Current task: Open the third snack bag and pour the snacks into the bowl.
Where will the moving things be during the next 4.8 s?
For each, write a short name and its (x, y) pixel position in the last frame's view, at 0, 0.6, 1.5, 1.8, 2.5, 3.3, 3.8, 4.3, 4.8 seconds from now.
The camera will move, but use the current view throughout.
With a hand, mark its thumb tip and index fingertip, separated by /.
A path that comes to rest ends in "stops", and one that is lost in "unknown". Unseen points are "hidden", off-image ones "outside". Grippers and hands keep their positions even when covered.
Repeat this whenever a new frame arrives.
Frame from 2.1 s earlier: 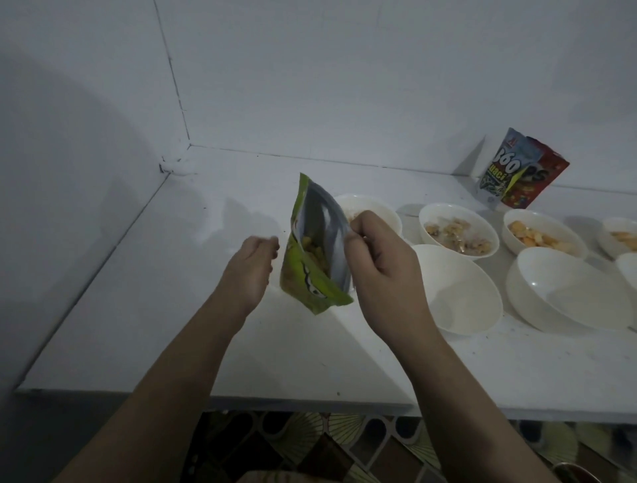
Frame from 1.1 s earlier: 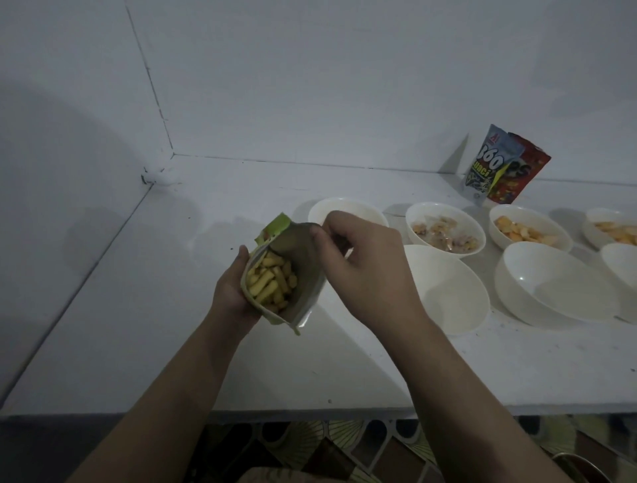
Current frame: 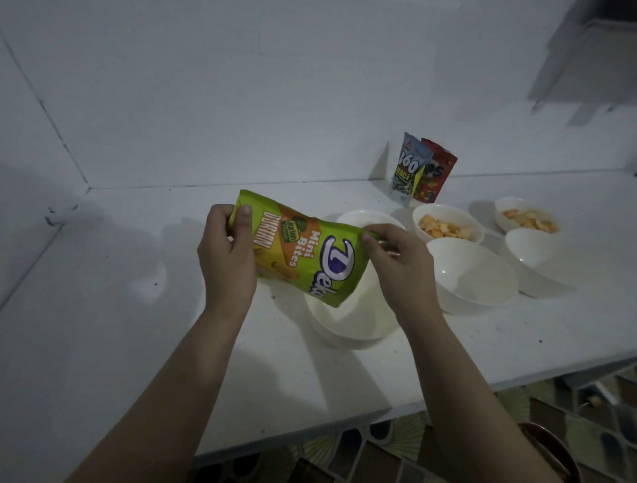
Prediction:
green Deka snack bag: (301, 249) (308, 251) (313, 251) (315, 249) (323, 257) (353, 239) (358, 243) (359, 244) (370, 229)
left hand: (242, 207)/(245, 224) (259, 207)/(257, 219) (268, 205)/(265, 217) (274, 203)/(269, 216) (293, 201)/(286, 215) (332, 214)/(331, 203) (349, 213)/(336, 199) (347, 215)/(339, 198) (337, 266)/(342, 250)
right hand: (367, 233)/(360, 232) (374, 246)/(371, 243) (377, 250)/(375, 246) (378, 253)/(376, 250) (350, 233)/(341, 225) (422, 223)/(412, 204) (414, 218)/(418, 183) (396, 220)/(392, 209) (417, 204)/(411, 196)

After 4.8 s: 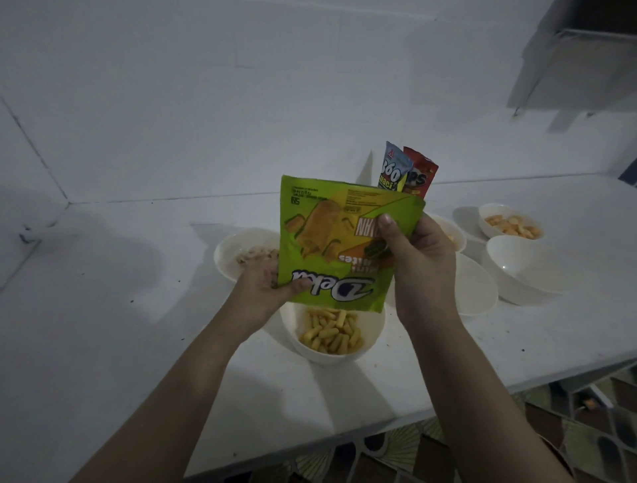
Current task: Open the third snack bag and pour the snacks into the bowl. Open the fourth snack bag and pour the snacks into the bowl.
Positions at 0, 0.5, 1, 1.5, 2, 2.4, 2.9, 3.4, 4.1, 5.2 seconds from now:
green Deka snack bag: (340, 244) (320, 252) (286, 233) (413, 206) outside outside outside (551, 470) (540, 456) (540, 456)
left hand: (310, 281)/(315, 265) (282, 212)/(281, 204) (210, 216)/(223, 204) (365, 235)/(368, 236) outside outside (548, 440)/(546, 437) (591, 440)/(587, 430) (616, 227)/(628, 216) (377, 169)/(392, 173)
right hand: (384, 219)/(379, 210) (323, 257)/(329, 242) (336, 258)/(334, 249) (477, 261)/(475, 249) outside outside outside (628, 472)/(633, 467) outside (401, 152)/(396, 153)

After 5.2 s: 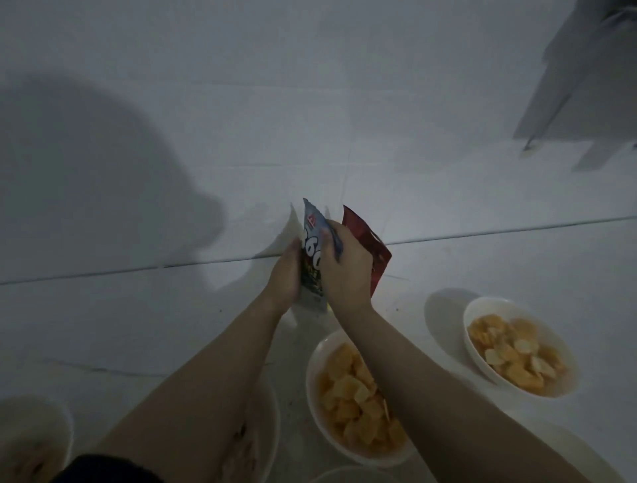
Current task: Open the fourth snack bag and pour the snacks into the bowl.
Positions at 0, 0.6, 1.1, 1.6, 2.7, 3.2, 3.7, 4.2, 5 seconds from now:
blue 360 Kuaci sunflower seed bag: (317, 251) (379, 260) outside outside outside outside outside outside outside
left hand: (299, 239)/(325, 245) (317, 244)/(347, 262) outside outside outside outside outside outside outside
right hand: (326, 226)/(322, 222) (461, 221)/(429, 221) outside outside outside outside outside outside outside

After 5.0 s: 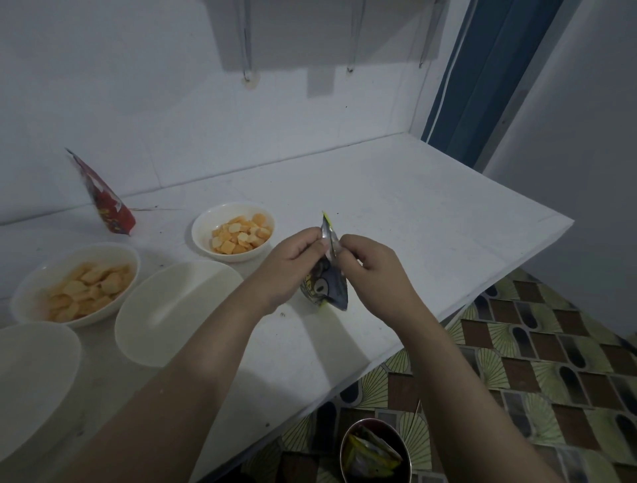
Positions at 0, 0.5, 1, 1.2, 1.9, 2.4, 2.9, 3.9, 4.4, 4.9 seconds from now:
blue 360 Kuaci sunflower seed bag: (327, 271) (331, 270) (333, 262) (332, 255) (335, 255) (324, 251) (313, 250) outside outside outside
left hand: (326, 237)/(331, 259) (331, 237)/(327, 256) (324, 236)/(315, 255) (314, 229)/(304, 241) (300, 256)/(322, 257) (277, 223)/(300, 233) (264, 217)/(292, 229) outside outside outside
right hand: (342, 250)/(355, 268) (338, 237)/(352, 258) (351, 235)/(368, 254) (362, 228)/(374, 248) (363, 212)/(380, 238) (364, 217)/(383, 250) (352, 220)/(371, 247) outside outside outside

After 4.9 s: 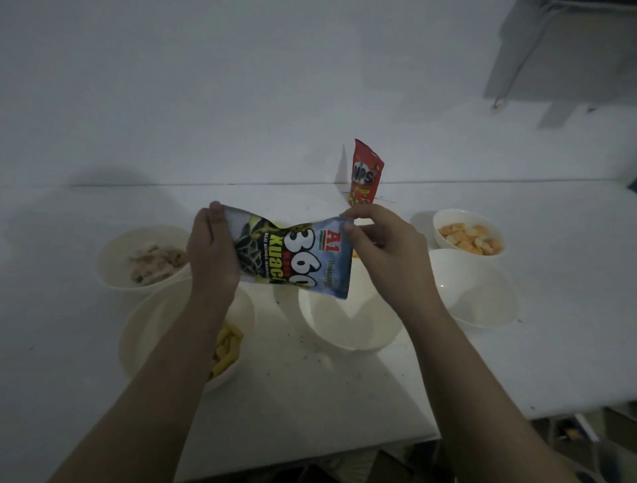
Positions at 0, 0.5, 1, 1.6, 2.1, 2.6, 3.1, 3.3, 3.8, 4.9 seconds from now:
blue 360 Kuaci sunflower seed bag: (289, 253) (298, 260) (304, 257) (307, 262) (310, 260) (305, 263) (312, 258) (312, 261) (313, 257) (320, 262)
left hand: (212, 202)/(229, 227) (232, 197)/(238, 227) (242, 195)/(244, 224) (253, 195)/(252, 225) (256, 196)/(255, 226) (255, 193)/(254, 223) (261, 192)/(259, 221) (263, 191)/(263, 221) (265, 188)/(263, 217) (274, 212)/(272, 220)
right hand: (350, 222)/(342, 218) (364, 244)/(359, 247) (366, 248)/(364, 251) (370, 254)/(366, 252) (373, 262)/(368, 262) (369, 264)/(363, 263) (375, 260)/(371, 257) (375, 263)/(370, 262) (377, 263)/(371, 259) (340, 214)/(329, 223)

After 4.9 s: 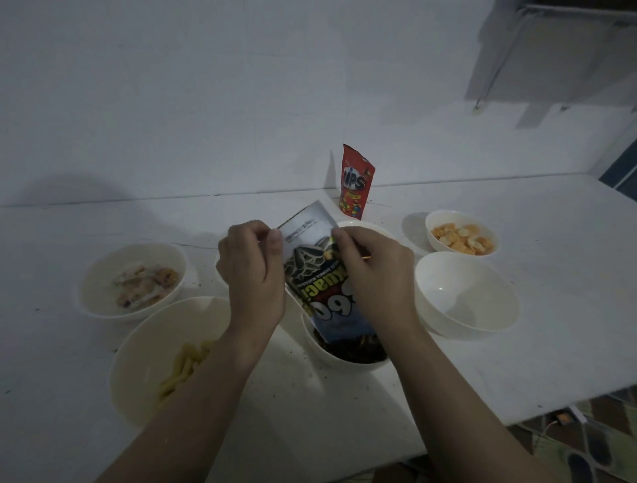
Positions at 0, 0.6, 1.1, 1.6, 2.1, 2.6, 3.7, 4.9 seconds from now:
blue 360 Kuaci sunflower seed bag: (323, 277) (364, 260) (369, 251) (363, 255) (370, 272) (376, 263) (353, 261) (505, 248)
left hand: (273, 228)/(269, 235) (340, 224)/(341, 211) (344, 215)/(350, 213) (338, 211)/(345, 207) (352, 231)/(356, 217) (359, 268)/(358, 254) (320, 210)/(332, 207) (445, 261)/(444, 255)
right hand: (341, 226)/(330, 236) (424, 232)/(406, 213) (425, 232)/(414, 205) (412, 236)/(385, 221) (407, 231)/(393, 229) (420, 219)/(409, 219) (354, 272)/(356, 262) (581, 300)/(571, 290)

